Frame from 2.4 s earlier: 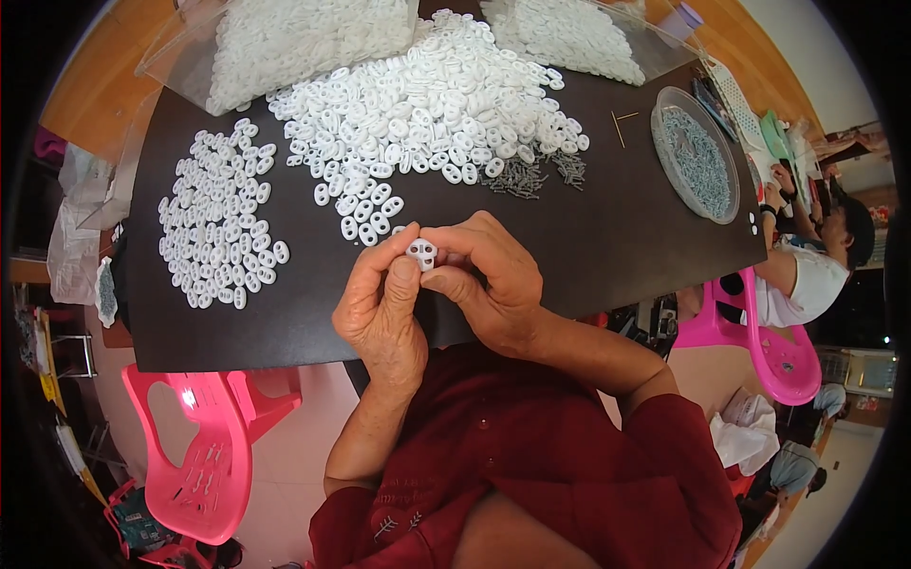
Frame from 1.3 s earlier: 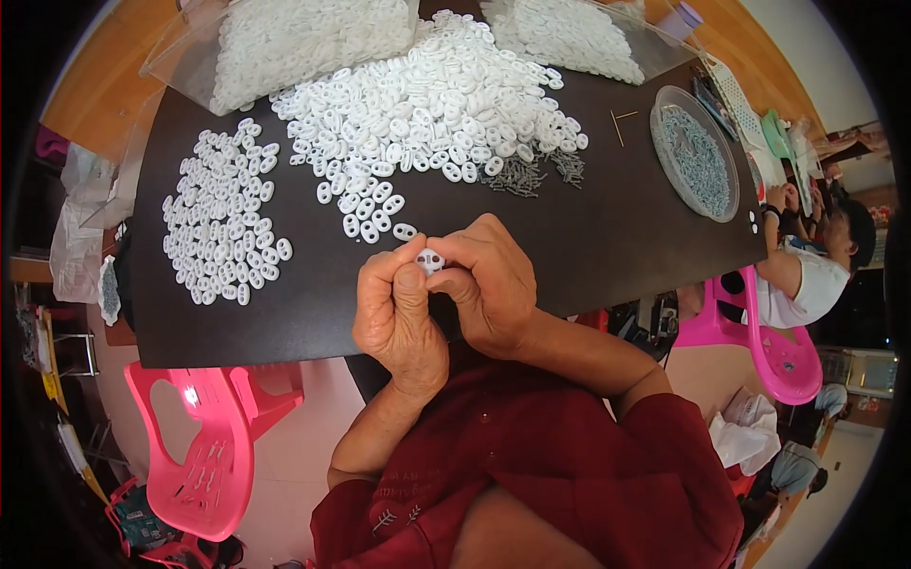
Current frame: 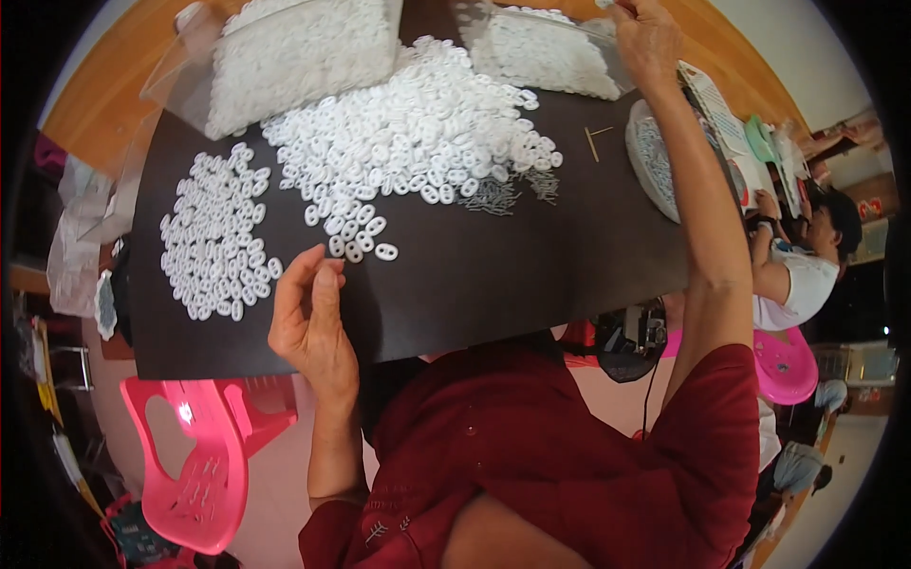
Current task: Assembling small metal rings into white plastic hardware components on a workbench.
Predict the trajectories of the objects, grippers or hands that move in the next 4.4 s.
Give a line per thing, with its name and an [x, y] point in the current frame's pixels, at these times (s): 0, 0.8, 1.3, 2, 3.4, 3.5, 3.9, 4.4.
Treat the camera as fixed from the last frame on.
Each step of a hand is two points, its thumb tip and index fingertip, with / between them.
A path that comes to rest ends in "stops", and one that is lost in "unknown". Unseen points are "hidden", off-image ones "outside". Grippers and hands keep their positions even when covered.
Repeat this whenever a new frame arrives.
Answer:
white plastic cord lock insert: hidden hidden hidden hidden [428, 239] [426, 240] [421, 259] [423, 262]
left hand: [325, 269]/[319, 250] [390, 284]/[381, 249] [415, 297]/[391, 245] [411, 298]/[388, 253] [406, 244]/[398, 232] [410, 246]/[402, 239] [417, 257]/[421, 257] [419, 262]/[420, 256]
right hand: [616, 7]/outside [403, 207]/[391, 199] [352, 219]/[337, 215] [338, 219]/[338, 212] [439, 235]/[436, 232] [438, 238]/[435, 233] [455, 250]/[449, 246] [493, 217]/[483, 210]

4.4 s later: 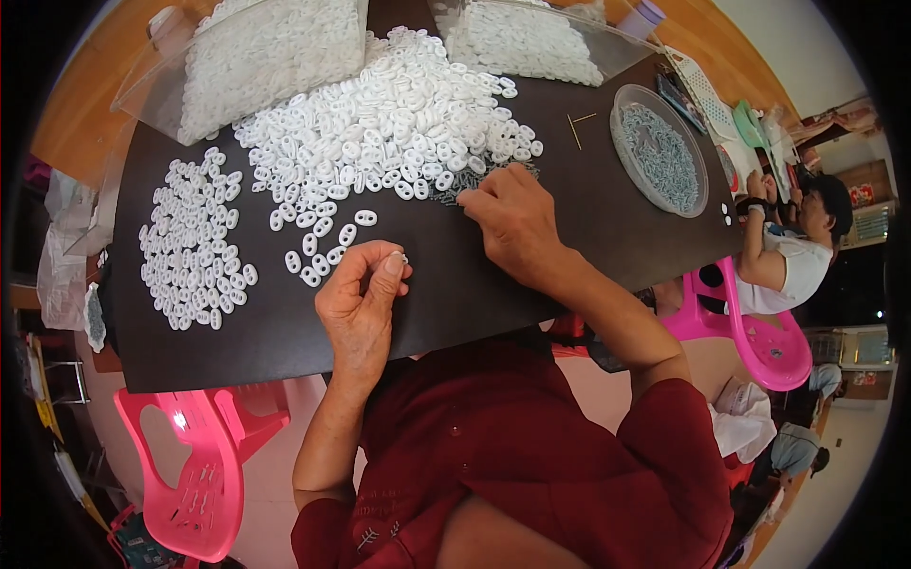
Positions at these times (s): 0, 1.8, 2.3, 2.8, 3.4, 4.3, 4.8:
white plastic cord lock insert: [403, 257] [398, 264] [396, 264] [398, 266] [387, 260] [393, 264] [384, 265]
right hand: [477, 208]/[466, 201] [419, 267]/[418, 247] [415, 265]/[414, 247] [416, 265]/[417, 248] [406, 260]/[403, 242] [411, 262]/[408, 258] [410, 253]/[406, 242]

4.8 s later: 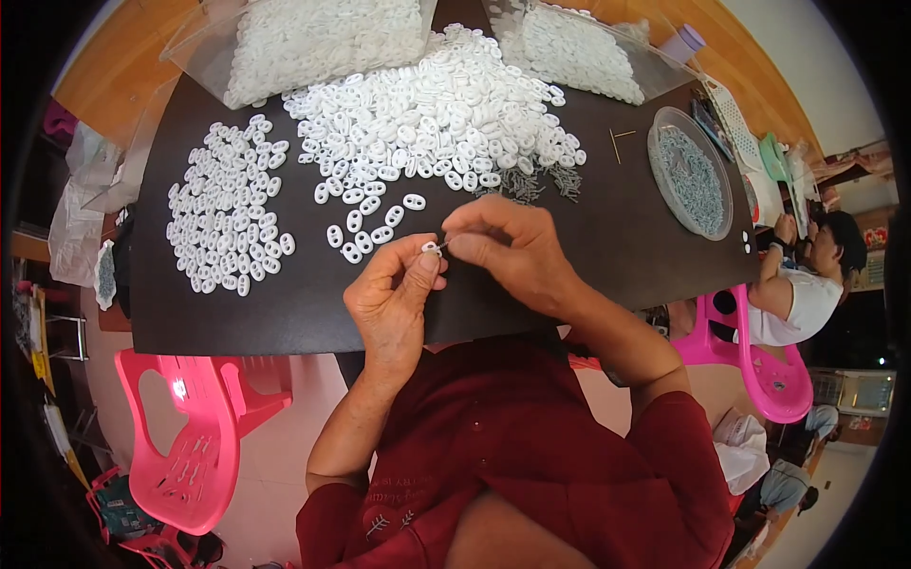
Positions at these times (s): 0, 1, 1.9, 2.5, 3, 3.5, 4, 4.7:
white plastic cord lock insert: [430, 249] [410, 248] [427, 252] [427, 255] [430, 250] [434, 245] [436, 244] [433, 253]
small metal spring: [441, 246] [421, 241] [432, 244] [433, 248] hidden hidden hidden hidden
white oval two-hole shell: hidden [441, 219] [438, 231] [437, 235] [433, 240] [436, 237] [437, 235] [432, 244]
left hand: [433, 252]/[433, 240] [410, 249]/[410, 230] [429, 252]/[427, 238] [432, 258]/[422, 231] [434, 251]/[426, 222] [437, 246]/[429, 222] [422, 243]/[425, 222] [417, 253]/[417, 228]
right hand: [456, 241]/[453, 230] [446, 227]/[442, 206] [448, 233]/[436, 222] [449, 239]/[438, 226] [452, 242]/[438, 231] [449, 245]/[437, 225] [440, 253]/[439, 221] [431, 266]/[436, 229]

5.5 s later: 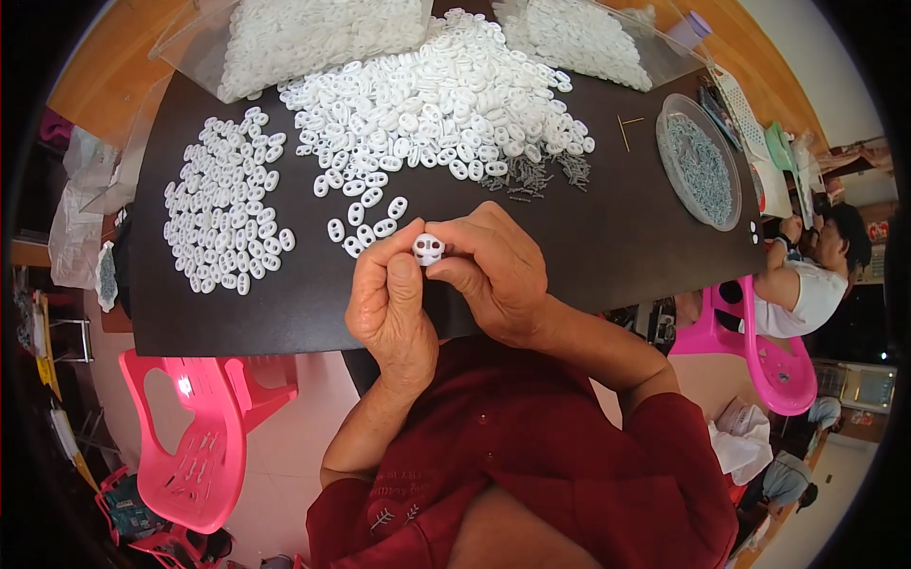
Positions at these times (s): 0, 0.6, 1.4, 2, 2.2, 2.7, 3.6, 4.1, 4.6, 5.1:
white plastic cord lock insert: [428, 256] [430, 264] [426, 259] [422, 264] [427, 260] [524, 147] hidden hidden hidden hidden
white oval two-hole shell: [428, 246] [430, 259] [427, 253] [422, 261] [427, 257] [524, 144] hidden hidden hidden hidden
small bunch of white oval pieces: [363, 225] [363, 225] [363, 225] [363, 225] [363, 225] [363, 225] [353, 220] [312, 226] hidden hidden
left hand: [402, 256]/[409, 229] [411, 270]/[412, 245] [394, 264]/[407, 243] [400, 267]/[407, 246] [402, 265]/[409, 243] [426, 257]/[420, 220] [456, 292]/[425, 213] [405, 284]/[368, 211] [380, 266]/[336, 193] [363, 239]/[307, 173]
right hand: [431, 266]/[440, 233] [431, 272]/[438, 240] [420, 270]/[435, 233] [419, 270]/[428, 244] [421, 267]/[430, 236] [544, 151]/[548, 135] [536, 97]/[527, 84] [493, 151]/[475, 141] [400, 179]/[371, 163] [413, 181]/[383, 164]

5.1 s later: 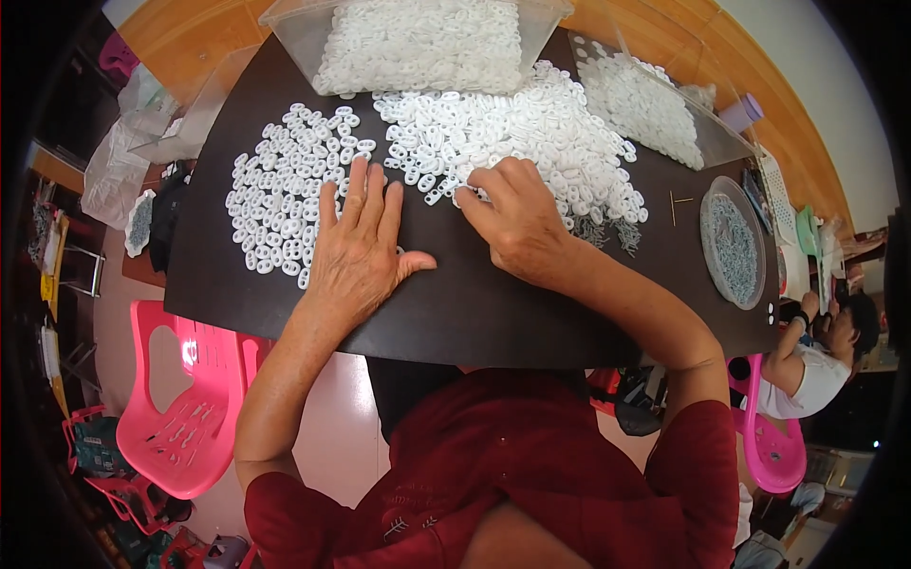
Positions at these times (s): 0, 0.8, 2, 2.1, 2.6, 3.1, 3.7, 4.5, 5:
white plastic cord lock insert: hidden hidden [485, 243] [485, 243] [488, 248] [513, 262] [511, 272] [513, 286] [515, 295]
left hand: [431, 261]/[392, 186] [456, 247]/[454, 200] [459, 259]/[472, 239] [461, 257]/[471, 241] [485, 241]/[486, 242] [504, 256]/[515, 250] [515, 275]/[511, 269] [518, 292]/[515, 274] [517, 296]/[515, 291]
right hand: [490, 219]/[468, 197] [532, 223]/[512, 211] [523, 250]/[520, 245] [523, 251]/[521, 249] [519, 253]/[519, 242] [528, 270]/[522, 271] [529, 278]/[525, 279] [524, 299]/[528, 283] [597, 260]/[597, 250]

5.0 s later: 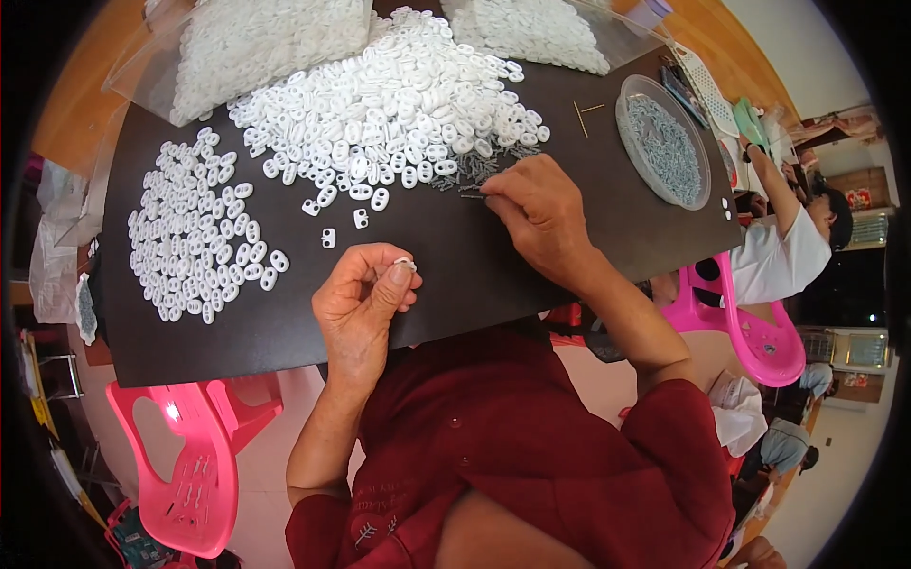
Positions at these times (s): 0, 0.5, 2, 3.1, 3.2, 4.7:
white plastic cord lock insert: [406, 263] [407, 265] [400, 260] [394, 256] [392, 257] [373, 257]
small metal spring: hidden hidden [406, 259] [402, 258] [401, 258] [385, 251]
left hand: [405, 264]/[404, 259] [405, 265]/[404, 260] [400, 264]/[401, 256] [393, 259]/[395, 253] [390, 260]/[393, 252] [369, 261]/[372, 249]
right hand: [499, 197]/[493, 187] [485, 202]/[485, 201] [415, 258]/[417, 247] [410, 255]/[410, 237] [412, 250]/[411, 233] [416, 222]/[408, 207]

